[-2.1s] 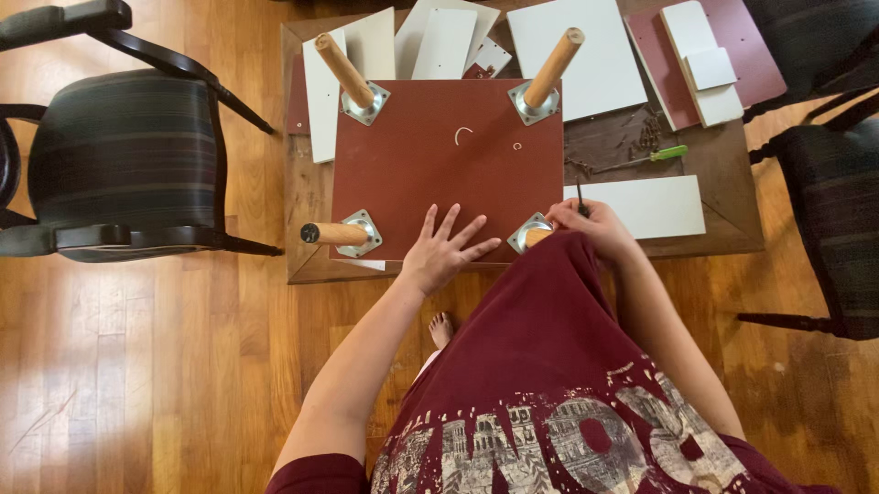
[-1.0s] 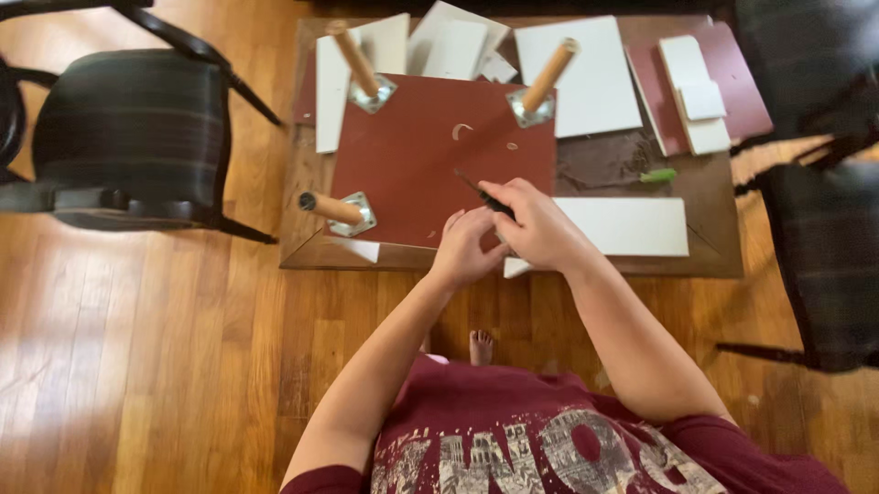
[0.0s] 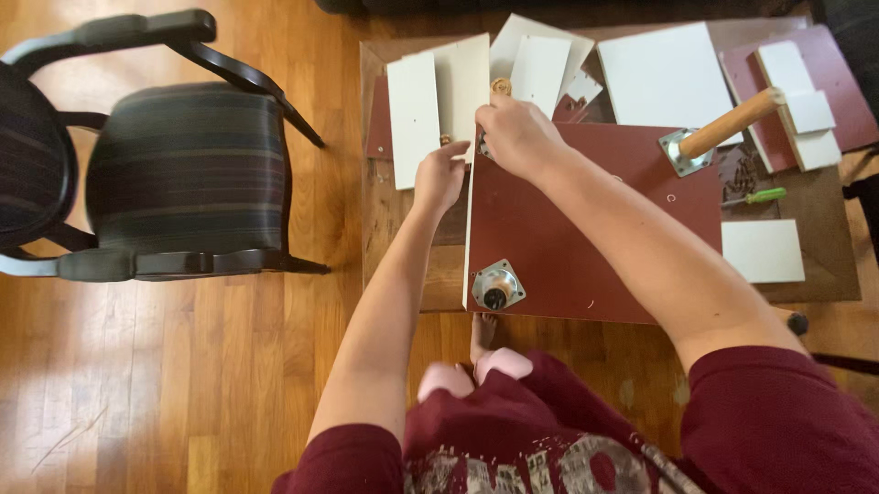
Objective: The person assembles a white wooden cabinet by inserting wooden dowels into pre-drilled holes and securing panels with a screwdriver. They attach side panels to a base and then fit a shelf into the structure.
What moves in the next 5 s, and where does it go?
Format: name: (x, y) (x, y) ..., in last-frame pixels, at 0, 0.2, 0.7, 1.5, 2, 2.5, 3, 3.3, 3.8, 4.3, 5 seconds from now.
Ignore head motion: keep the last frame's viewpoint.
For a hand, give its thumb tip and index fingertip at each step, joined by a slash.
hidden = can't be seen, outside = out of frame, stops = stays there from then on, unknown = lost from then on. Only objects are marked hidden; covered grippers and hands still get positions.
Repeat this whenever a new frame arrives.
left hand: (458, 158)/(468, 142) (460, 151)/(476, 140) (473, 153)/(485, 148) (484, 150)/(480, 139) (482, 154)/(479, 143) (484, 154)/(483, 139) (483, 157)/(478, 153) (483, 159)/(482, 145) (484, 157)/(480, 147) (479, 155)/(476, 147) (479, 133)/(468, 149)
right hand: (492, 135)/(488, 128) (484, 132)/(485, 125) (477, 135)/(496, 133) (468, 131)/(488, 126) (480, 135)/(482, 122) (476, 133)/(480, 128) (470, 140)/(465, 132) (471, 140)/(484, 137) (475, 140)/(467, 134) (480, 139)/(467, 135) (520, 128)/(529, 118)

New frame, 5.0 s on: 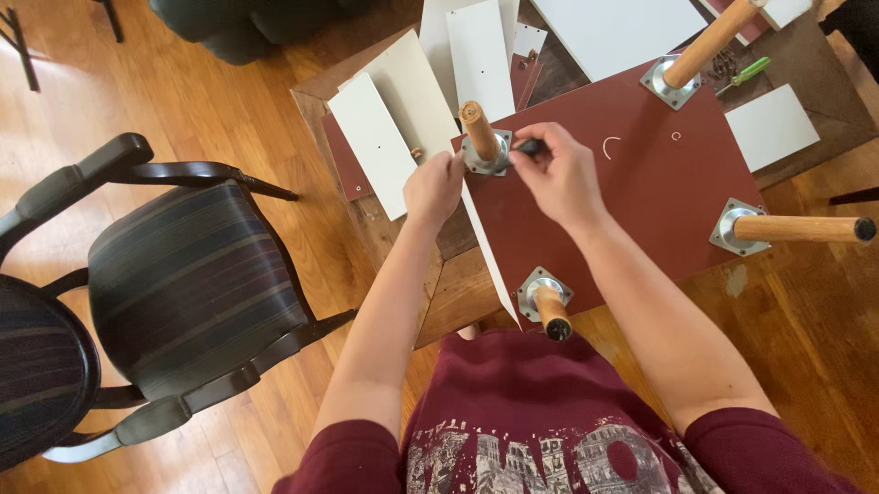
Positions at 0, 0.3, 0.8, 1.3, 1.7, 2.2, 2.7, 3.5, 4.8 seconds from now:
black screwdriver: (526, 147) (489, 156) (483, 164) (470, 162) (472, 152) (470, 279) (468, 348) (475, 339) (491, 271)
left hand: (459, 156)/(452, 174) (470, 179)/(470, 165) (473, 177)/(468, 172) (476, 173)/(468, 169) (478, 169)/(466, 173) (442, 245)/(438, 241) (432, 298)/(435, 294) (449, 286)/(455, 269) (477, 268)/(494, 255)
right hand: (511, 154)/(517, 140) (489, 160)/(488, 141) (496, 166)/(481, 152) (476, 172)/(459, 151) (478, 156)/(461, 141) (435, 311)/(416, 293) (473, 357)/(478, 350) (482, 349)/(485, 346) (491, 277)/(497, 269)

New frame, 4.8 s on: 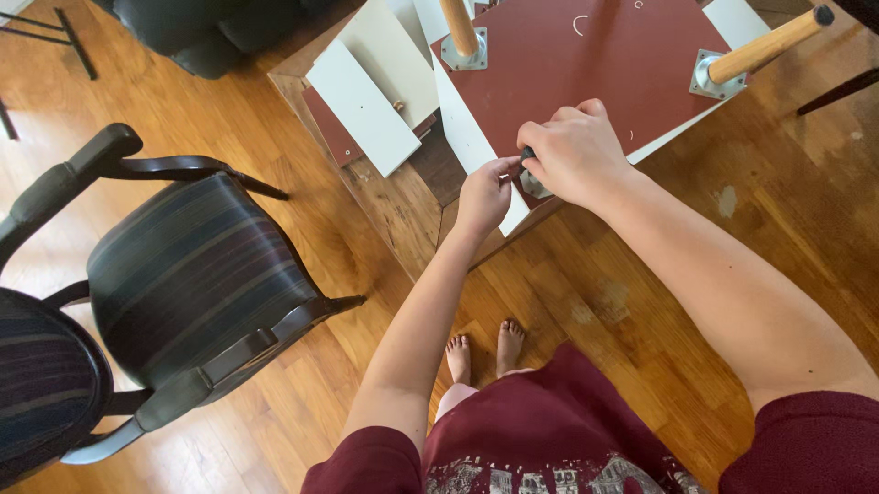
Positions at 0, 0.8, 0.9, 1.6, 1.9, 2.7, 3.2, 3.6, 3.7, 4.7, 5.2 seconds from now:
black screwdriver: (526, 154) hidden hidden hidden hidden hidden hidden hidden hidden hidden (684, 96)
left hand: (505, 176)/(521, 157) (525, 170)/(529, 150) (531, 164)/(534, 150) (535, 160)/(532, 154) (528, 163)/(528, 156) (526, 171)/(525, 163) (549, 163)/(548, 151) (553, 157)/(549, 148) (553, 159)/(550, 145) (557, 159)/(547, 150) (555, 161)/(551, 159)
right hand: (527, 161)/(532, 150) (529, 155)/(537, 142) (533, 157)/(527, 144) (530, 148)/(549, 140) (531, 150)/(514, 146) (532, 160)/(517, 160) (558, 150)/(535, 144) (569, 145)/(548, 143) (548, 148)/(560, 126) (570, 141)/(560, 129) (661, 110)/(657, 76)

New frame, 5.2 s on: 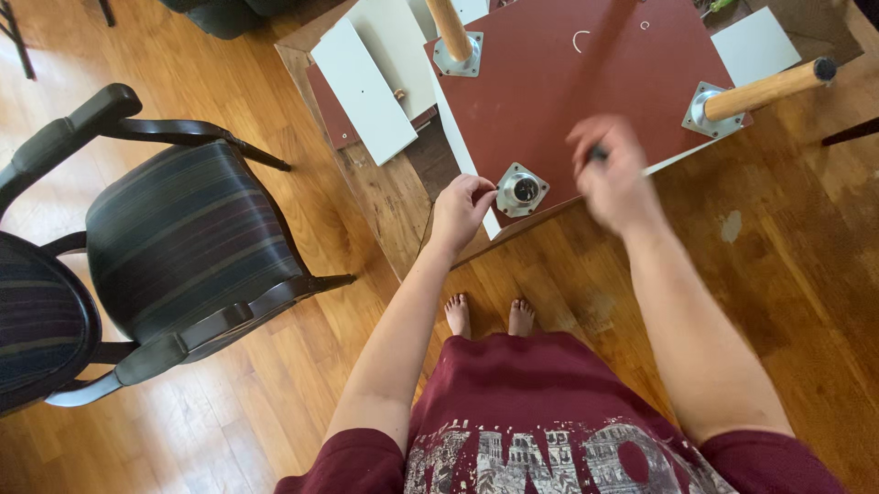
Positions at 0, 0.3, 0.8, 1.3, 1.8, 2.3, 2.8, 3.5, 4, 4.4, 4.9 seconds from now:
black screwdriver: (596, 154) (536, 211) hidden hidden hidden hidden hidden hidden hidden hidden hidden
white side panel with holes: (457, 143) (457, 143) (457, 143) (457, 143) (457, 143) (437, 161) (430, 172) (419, 238) (410, 250) (415, 239) (415, 215)
red-brown cabinet base with wooden legs: (577, 84) (575, 90) (587, 93) (594, 105) (592, 105) (587, 99) (591, 95) (604, 95) (608, 94) (603, 99) (611, 110)
left hand: (494, 194)/(491, 192) (496, 194)/(484, 195) (435, 193)/(432, 190) (457, 234)/(460, 223) (462, 231)/(452, 205) (508, 238)/(463, 196) (468, 235)/(434, 201) (375, 235)/(374, 226) (343, 208)/(355, 207) (369, 195)/(379, 191) (369, 173)/(371, 163)
right hand: (577, 163)/(572, 133) (511, 208)/(524, 181) (507, 204)/(522, 185) (496, 211)/(509, 190) (487, 208)/(507, 181) (493, 210)/(509, 195) (499, 206)/(514, 194) (508, 207)/(521, 198) (513, 207)/(524, 197) (507, 209)/(519, 199) (508, 216)/(521, 200)

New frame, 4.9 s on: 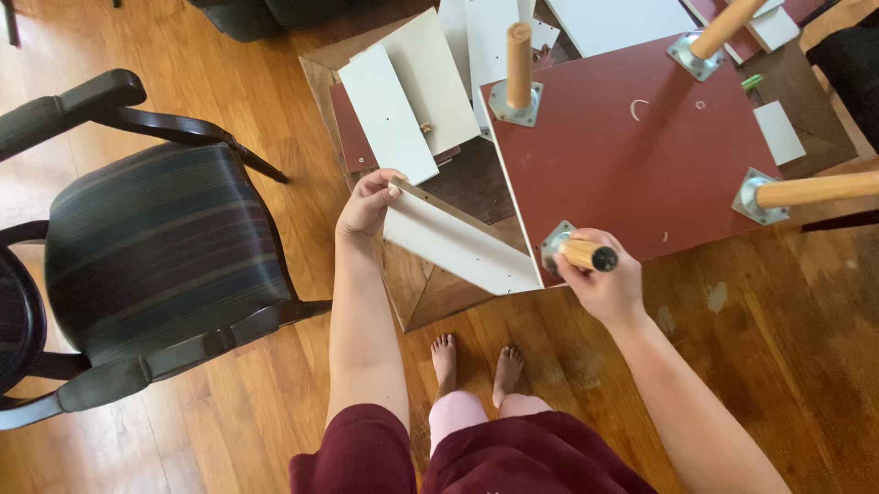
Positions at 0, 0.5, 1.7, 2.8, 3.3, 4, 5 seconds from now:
white side panel with holes: (460, 243) (462, 236) (451, 238) (488, 201) (492, 195) (501, 202) (500, 193)
red-brown cabinet base with wooden legs: (632, 154) (627, 156) (653, 168) (658, 159) (644, 160) (634, 154) (633, 156)
left hand: (398, 190)/(401, 179) (394, 185)/(393, 179) (486, 207)/(419, 207) (491, 195)/(450, 144) (509, 176)/(460, 141) (496, 162)/(474, 139) (484, 163)/(477, 140)

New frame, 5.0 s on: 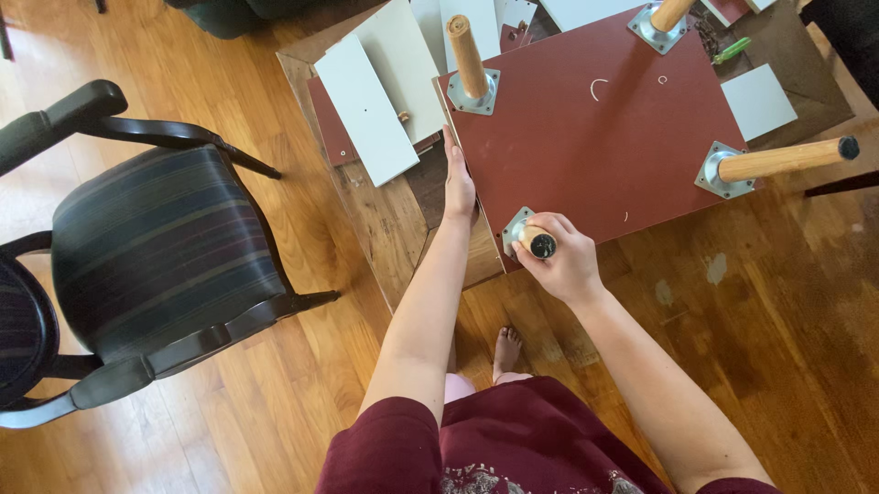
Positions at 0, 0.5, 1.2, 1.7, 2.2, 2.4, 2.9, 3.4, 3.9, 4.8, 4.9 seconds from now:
left hand: (454, 149)/(447, 126) (456, 148)/(451, 126) (439, 189)/(441, 177) (520, 261)/(473, 219) (524, 250)/(482, 217) (506, 255)/(478, 219) (509, 257)/(476, 221) (513, 252)/(476, 217) (514, 252)/(480, 216) (445, 246)/(446, 236) (450, 241)/(454, 235)

